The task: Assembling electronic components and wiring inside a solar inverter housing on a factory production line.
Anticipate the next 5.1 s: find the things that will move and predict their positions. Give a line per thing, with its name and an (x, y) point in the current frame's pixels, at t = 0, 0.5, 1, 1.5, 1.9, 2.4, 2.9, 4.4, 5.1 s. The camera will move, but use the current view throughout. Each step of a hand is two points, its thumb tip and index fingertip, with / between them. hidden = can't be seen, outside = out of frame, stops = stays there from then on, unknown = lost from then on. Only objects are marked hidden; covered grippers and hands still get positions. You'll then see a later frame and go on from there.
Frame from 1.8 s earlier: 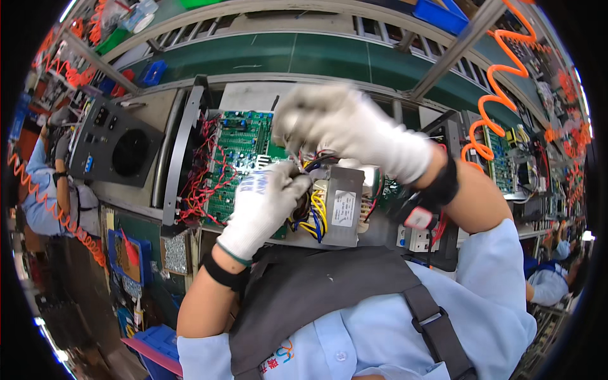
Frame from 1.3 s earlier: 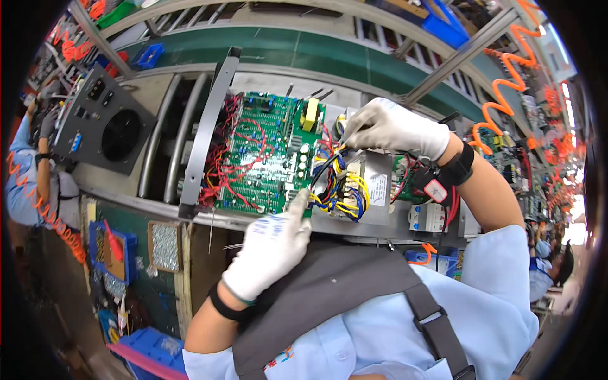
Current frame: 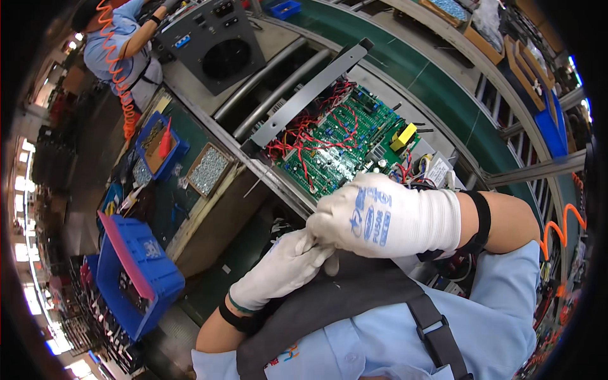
red and black twisted wire bundle: (302, 136) (302, 136) (304, 130) (297, 132) (300, 140) (295, 149) (296, 142) (284, 152) (296, 139)
white cable tie: hidden (307, 219) (289, 158) (251, 181) (219, 200) (256, 206) (232, 215) (276, 185) (268, 186)
left hand: (330, 249)/(337, 254) (311, 213)/(310, 205) (285, 168)/(283, 159) (288, 176)/(290, 168) (292, 195)/(290, 189) (275, 200)/(284, 191) (290, 188)/(295, 183) (273, 198)/(276, 186) (269, 191)/(270, 182)
right hand: (334, 241)/(330, 231) (338, 189)/(337, 184) (339, 149)/(327, 143) (325, 138)/(309, 121) (334, 162)/(299, 148) (309, 150)/(290, 145) (348, 161)/(320, 137) (308, 153)/(290, 139) (348, 171)/(332, 155)

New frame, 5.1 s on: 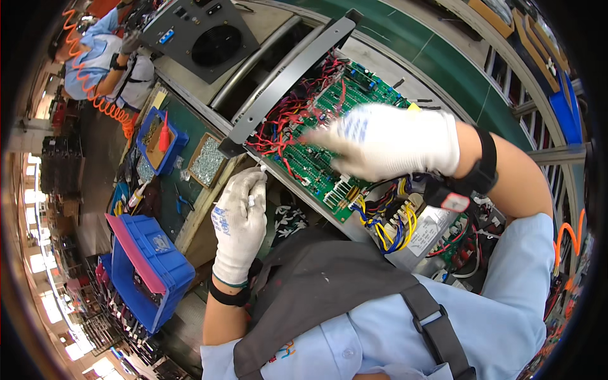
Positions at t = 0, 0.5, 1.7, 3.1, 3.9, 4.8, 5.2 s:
red and black twisted wire bundle: (283, 128) (282, 115) (281, 136) stops
white cable tie: (258, 180) (263, 180) (309, 202) (312, 179) hidden (305, 142) (301, 142)
left hand: (259, 186)/(260, 175) (250, 165)/(255, 160) (307, 172)/(303, 184) (302, 153)/(305, 159) (302, 149)/(304, 150) (304, 157)/(298, 145) (304, 157)/(300, 151)
right hand: (342, 159)/(324, 142) (316, 97)/(296, 97) (295, 140)/(288, 129) (285, 135)/(300, 141) (284, 133)/(288, 137) (315, 150)/(308, 143) (306, 142)/(297, 130)

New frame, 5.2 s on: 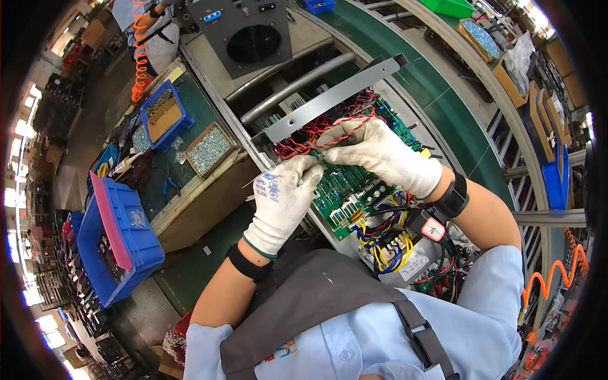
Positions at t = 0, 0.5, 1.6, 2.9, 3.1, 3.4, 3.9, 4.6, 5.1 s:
red and black twisted wire bundle: (302, 144) (302, 146) (307, 145) (302, 140) (308, 139) (307, 128) (308, 129) (317, 139) (317, 139)
white cable tie: (319, 158) (320, 161) (319, 137) (319, 137) (319, 137) (314, 143) (303, 153) (339, 149) (339, 149)
left hand: (319, 171)/(314, 165) (319, 174)/(315, 169) (285, 180)/(287, 162) (290, 164)/(285, 153) (297, 162)/(292, 147) (298, 149)/(286, 148) (292, 167)/(282, 159) (340, 233)/(348, 193) (324, 215)/(329, 196)
right hand: (330, 158)/(321, 146) (326, 161)/(320, 149) (351, 188)/(332, 173) (315, 141)/(308, 130) (318, 141)/(304, 129) (313, 140)/(316, 137) (327, 169)/(325, 158) (344, 225)/(341, 216) (383, 198)/(397, 200)

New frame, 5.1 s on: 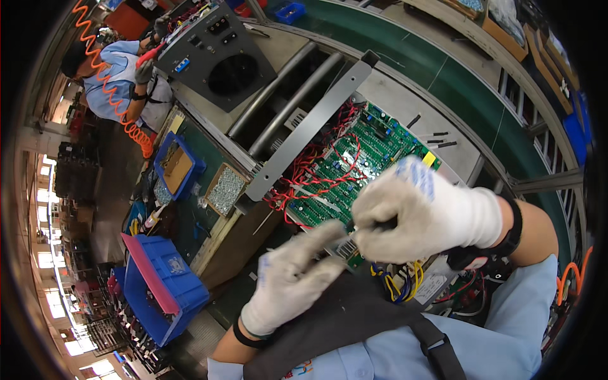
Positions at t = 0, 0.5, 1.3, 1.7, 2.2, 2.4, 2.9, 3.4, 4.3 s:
white cable tie: (346, 238) (332, 218) hidden hidden hidden hidden (325, 247) (328, 239) (333, 224)
left hand: (324, 256)/(327, 234) (326, 228)/(328, 218) (323, 218)/(323, 212) (324, 214)/(323, 206) (327, 216)/(327, 209) (318, 213)/(321, 206) (317, 189)/(322, 188) (323, 182)/(316, 190) (318, 180)/(325, 197)
right hand: (372, 238)/(391, 234) (345, 167)/(337, 151) (315, 159)/(301, 149) (318, 163)/(312, 153) (324, 160)/(317, 156) (331, 169)/(328, 169) (315, 170)/(303, 157) (330, 167)/(319, 163) (354, 191)/(325, 157)

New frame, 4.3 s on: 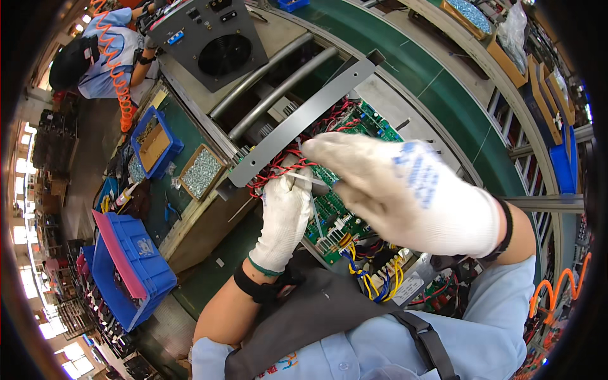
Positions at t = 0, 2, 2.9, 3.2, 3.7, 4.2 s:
red and black twisted wire bundle: (283, 163) (284, 161) (299, 142) (296, 153) (296, 151) (309, 154)
white cable tie: (316, 217) hidden (324, 162) (322, 153) (317, 157) hidden
left hand: (307, 170)/(311, 188) (304, 169)/(309, 185) (311, 164)/(312, 150) (319, 170)/(318, 173) (316, 176)/(308, 160) (306, 179)/(289, 138)
right hand: (349, 185)/(326, 147) (309, 154)/(294, 128) (331, 150)/(323, 141) (332, 140)/(321, 142) (332, 156)/(321, 157) (330, 137)/(323, 139)

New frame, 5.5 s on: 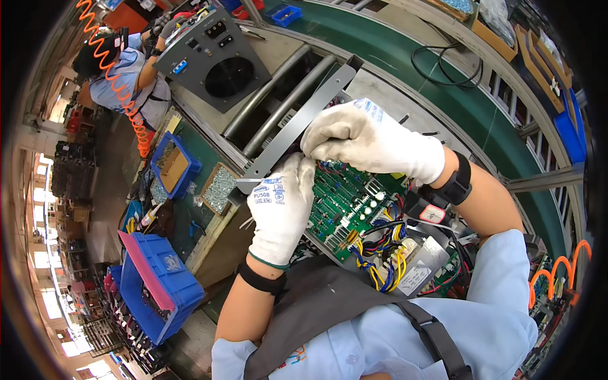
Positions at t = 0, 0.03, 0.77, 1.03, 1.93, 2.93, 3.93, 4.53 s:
red and black twisted wire bundle: hidden hidden (307, 160) (308, 151) (333, 133) (325, 137) (322, 134) (325, 131)
left hand: (309, 164)/(297, 154) (308, 164)/(297, 154) (289, 187)/(285, 170) (327, 206)/(329, 188) (338, 153)/(325, 122) (333, 162)/(327, 149) (321, 160)/(320, 151) (328, 160)/(324, 159)
right hand: (323, 158)/(316, 155) (323, 158)/(316, 156) (338, 112)/(339, 113) (336, 172)/(339, 158) (348, 135)/(340, 123) (336, 140)/(334, 129) (344, 133)/(341, 123) (354, 139)/(338, 133)

